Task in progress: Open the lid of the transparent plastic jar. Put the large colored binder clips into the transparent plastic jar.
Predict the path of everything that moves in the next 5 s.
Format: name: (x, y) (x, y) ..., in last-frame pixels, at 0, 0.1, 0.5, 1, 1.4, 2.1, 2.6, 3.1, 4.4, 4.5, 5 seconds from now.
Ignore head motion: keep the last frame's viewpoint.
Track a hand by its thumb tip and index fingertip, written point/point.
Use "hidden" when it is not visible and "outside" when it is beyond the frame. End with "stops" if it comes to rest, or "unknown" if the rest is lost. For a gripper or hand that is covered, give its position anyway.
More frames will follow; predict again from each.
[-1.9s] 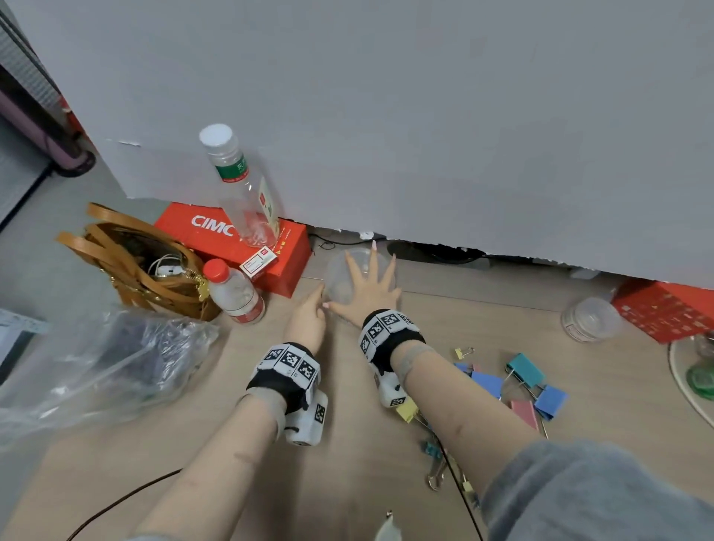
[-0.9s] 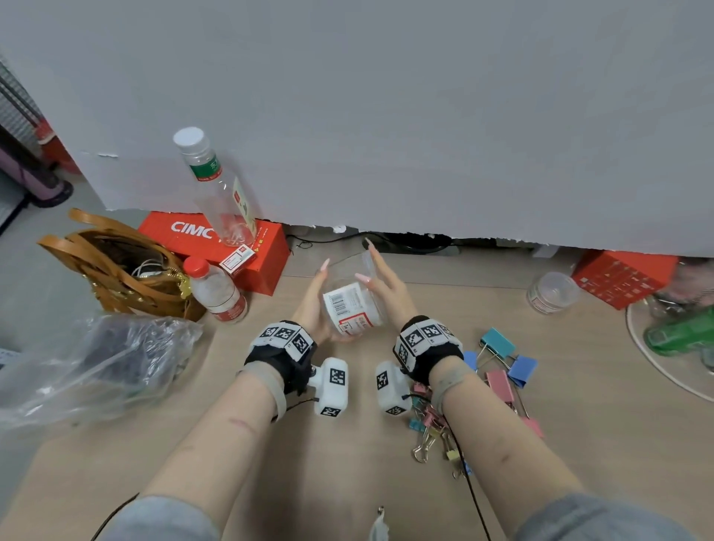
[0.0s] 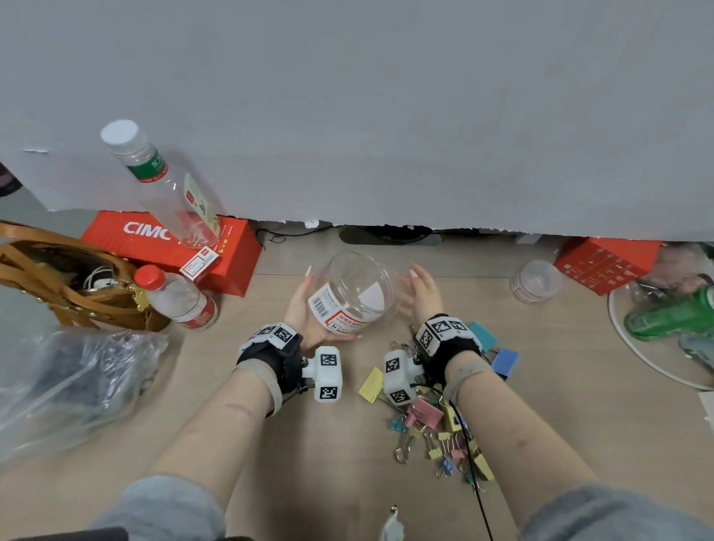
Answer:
transparent plastic jar: (350, 294) (349, 293) (334, 288) (329, 282) (321, 292) stops
large yellow binder clip: (371, 385) (371, 385) (371, 385) (371, 385) (371, 385) (378, 387) (376, 377) (380, 353) (334, 292) stops
large blue binder clip: (448, 356) (448, 356) (448, 356) (448, 356) (443, 355) (435, 355) (438, 347) (428, 326) (337, 256) (331, 253) (330, 257)
left hand: (311, 269)/(353, 289) (310, 269)/(353, 289) (292, 267)/(328, 274) (287, 270)/(306, 276) (289, 312)/(301, 317) (397, 391)/(375, 378) (388, 396)/(370, 375) (391, 369)/(383, 348) (311, 292)/(316, 282) (310, 290)/(317, 282) (300, 277)/(312, 268)
right hand: (411, 276)/(410, 265) (407, 277)/(408, 271) (415, 286)/(425, 271) (371, 278)/(367, 269) (416, 305)/(415, 297) (427, 369)/(445, 346) (430, 361)/(438, 343) (423, 338)/(427, 314) (331, 264)/(335, 250) (325, 261)/(330, 247) (325, 255)/(337, 251)

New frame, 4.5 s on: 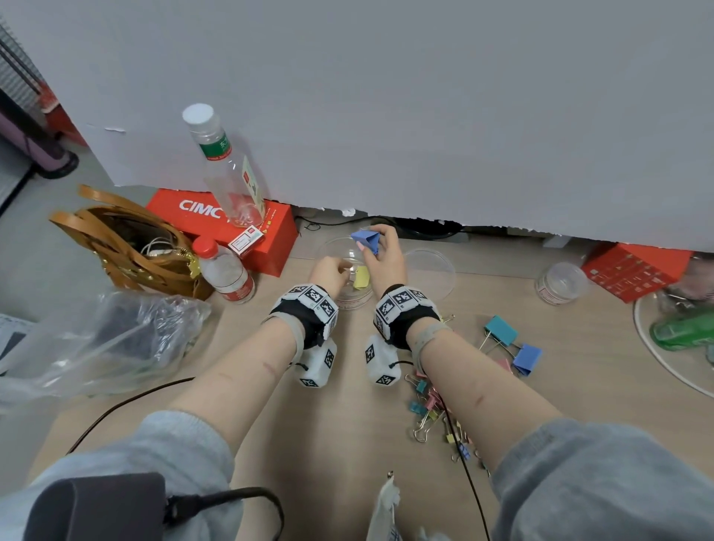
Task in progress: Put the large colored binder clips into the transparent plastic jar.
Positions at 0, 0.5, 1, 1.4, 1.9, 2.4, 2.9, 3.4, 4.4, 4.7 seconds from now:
large blue binder clip: (366, 240) (363, 245) (350, 264) (342, 267) stops
large teal binder clip: (501, 330) (501, 330) (501, 330) (501, 330) (499, 329) (505, 327) (509, 322) (416, 260) (353, 288) (353, 288)
large pink binder clip: (502, 373) (502, 373) (502, 373) (502, 373) (502, 373) (502, 373) (517, 361) (448, 305) (361, 276) (366, 285)
left hand: (343, 274)/(349, 267) (336, 260)/(347, 253) (337, 266)/(346, 262) (388, 272)/(401, 270) (493, 347)/(486, 332) (506, 358)/(493, 339) (491, 330)/(490, 339) (400, 278)/(401, 287) (349, 263)/(339, 265) (327, 268)/(326, 268)
right hand: (361, 245)/(366, 233) (361, 240)/(371, 238) (373, 272)/(357, 265) (460, 296)/(458, 280) (488, 364)/(497, 348) (505, 374)/(507, 351) (509, 355)/(511, 332) (456, 287)/(462, 284) (372, 263)/(372, 251) (374, 272)/(367, 263)

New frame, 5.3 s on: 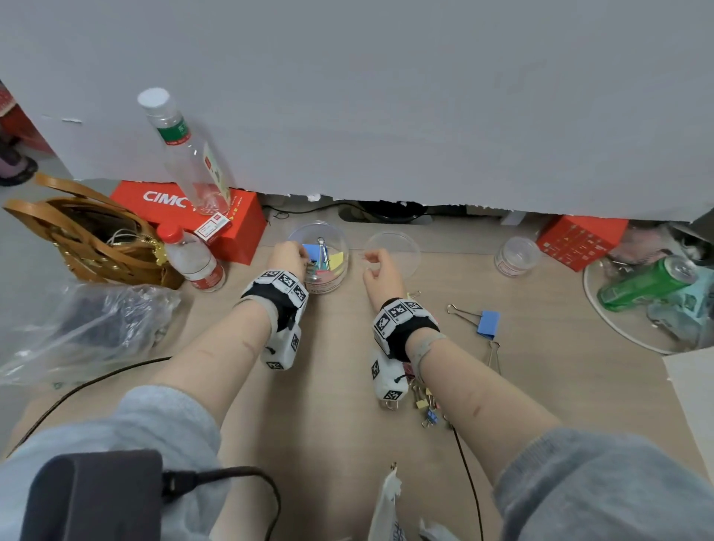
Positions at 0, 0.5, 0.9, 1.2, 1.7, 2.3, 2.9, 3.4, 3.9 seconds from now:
large blue binder clip: (311, 252) (321, 252) (329, 251) (327, 251) (321, 252) stops
large blue binder clip: (488, 323) (488, 323) (488, 323) (488, 323) (488, 318) (489, 312) (483, 300) (459, 276) (331, 236)
large pink binder clip: (501, 382) (501, 382) (501, 382) (501, 382) (498, 383) (495, 384) (507, 340) (469, 296) (369, 234)
left hand: (302, 259)/(305, 258) (303, 248)/(309, 250) (316, 264)/(332, 258) (312, 251)/(328, 240) (408, 282)/(411, 272) (475, 323)/(469, 306) (461, 320)/(455, 307) (425, 287)/(434, 290) (308, 244)/(303, 255)
right hand: (367, 267)/(364, 258) (390, 285)/(386, 269) (404, 290)/(403, 271) (414, 295)/(414, 279) (471, 320)/(486, 302) (482, 346)/(499, 340) (509, 315)/(513, 309) (483, 282)/(488, 279) (400, 242)/(393, 226)

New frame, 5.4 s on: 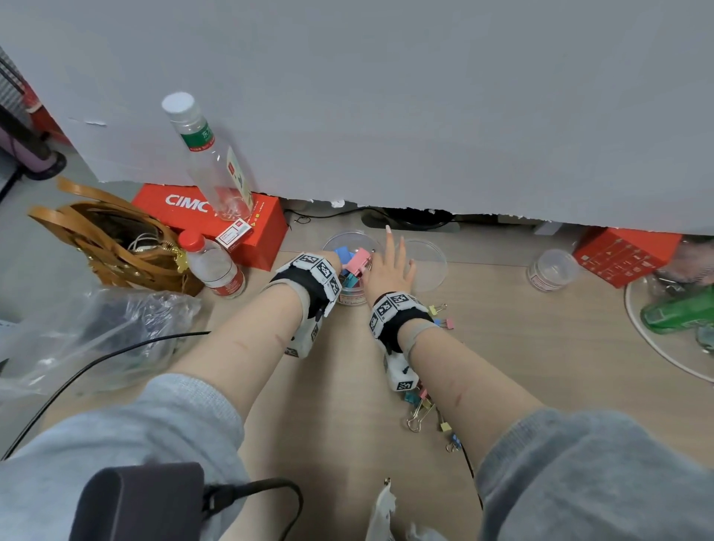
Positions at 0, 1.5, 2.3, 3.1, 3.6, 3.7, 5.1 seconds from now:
large teal binder clip: (350, 281) (350, 281) (350, 281) (350, 281) (359, 265) (362, 263) (362, 242)
large blue binder clip: (344, 255) (385, 260) (369, 249) (358, 255) stops
large pink binder clip: (359, 262) (352, 275) stops
left hand: (332, 269)/(326, 271) (345, 256)/(346, 257) (348, 256)/(352, 243) (348, 259)/(337, 257) (338, 224)/(325, 243) (339, 225)/(325, 245) (335, 249)/(333, 249)
right hand: (368, 267)/(377, 252) (403, 249)/(394, 258) (370, 265)/(365, 261) (388, 263)/(404, 246) (372, 257)/(374, 249) (372, 254)/(378, 249) (365, 238)/(365, 234)

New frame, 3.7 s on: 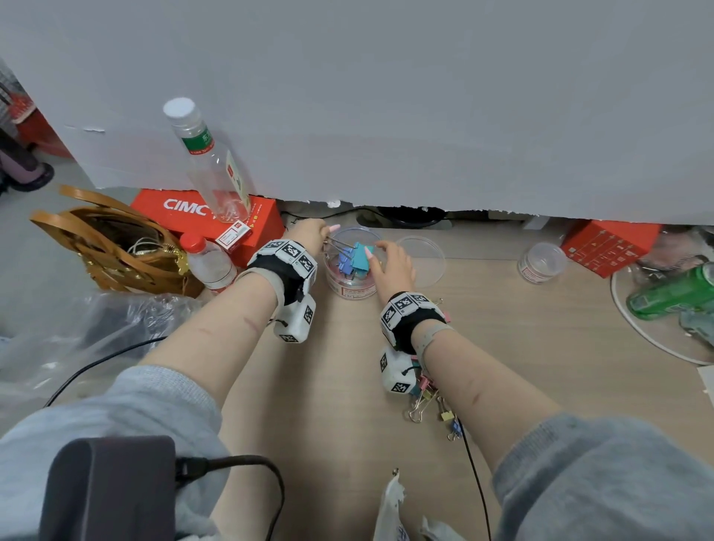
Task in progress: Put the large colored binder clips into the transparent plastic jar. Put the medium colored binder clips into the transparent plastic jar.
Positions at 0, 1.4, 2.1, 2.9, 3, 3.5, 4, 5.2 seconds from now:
large teal binder clip: (360, 259) (359, 240) (368, 236) (352, 240) (355, 241) (364, 266) stops
large blue binder clip: (346, 263) (346, 263) (346, 263) (346, 263) (346, 263) (372, 253) stops
left hand: (336, 224)/(324, 244) (333, 248)/(330, 248) (337, 251)/(339, 251) (348, 267)/(350, 256) (349, 259)/(351, 256) (357, 269)/(362, 242) (362, 272)/(361, 245) (444, 391)/(422, 354)
right hand: (369, 251)/(375, 246) (362, 236)/(361, 232) (370, 232)/(370, 229) (361, 244)/(355, 232) (361, 247)/(360, 228) (375, 259)/(375, 239) (379, 257)/(376, 252) (470, 391)/(468, 360)

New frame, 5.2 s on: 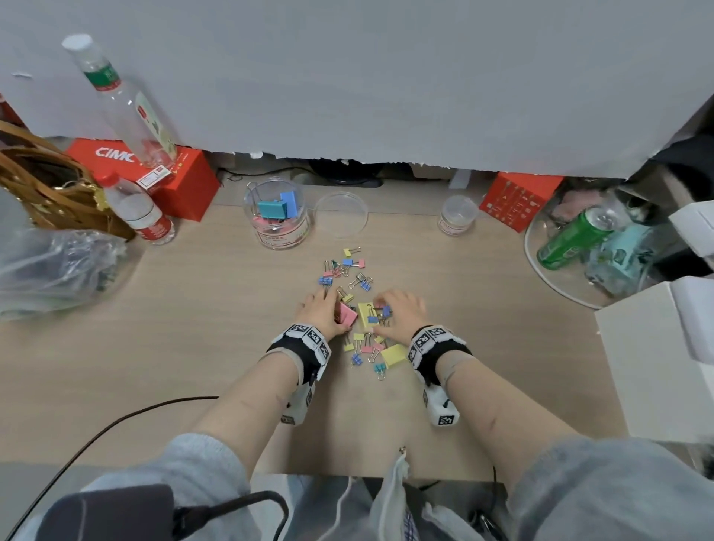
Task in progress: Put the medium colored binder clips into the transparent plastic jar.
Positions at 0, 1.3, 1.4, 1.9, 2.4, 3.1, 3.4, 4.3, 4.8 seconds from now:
transparent plastic jar: (278, 214) (278, 214) (278, 214) (278, 214) (278, 214) (278, 214) (277, 214) (325, 241) (348, 285)
large pink binder clip: (346, 316) (334, 278) (330, 275) (328, 267) (306, 228) (261, 205) (323, 264) stops
large yellow binder clip: (367, 316) (406, 270) (403, 273) (404, 264) (337, 224) (296, 199) (355, 274) stops
left hand: (350, 326)/(335, 295) (331, 281)/(329, 272) (335, 286)/(330, 272) (334, 274)/(325, 263) (293, 228)/(298, 217) (240, 175)/(253, 194) (258, 194)/(248, 193) (308, 214)/(305, 229) (325, 271)/(333, 275)
right hand: (370, 325)/(374, 299) (403, 274)/(410, 266) (403, 272)/(406, 271) (399, 269)/(405, 262) (335, 225)/(334, 214) (293, 191)/(281, 180) (292, 181)/(297, 179) (342, 212)/(337, 224) (401, 285)/(399, 296)

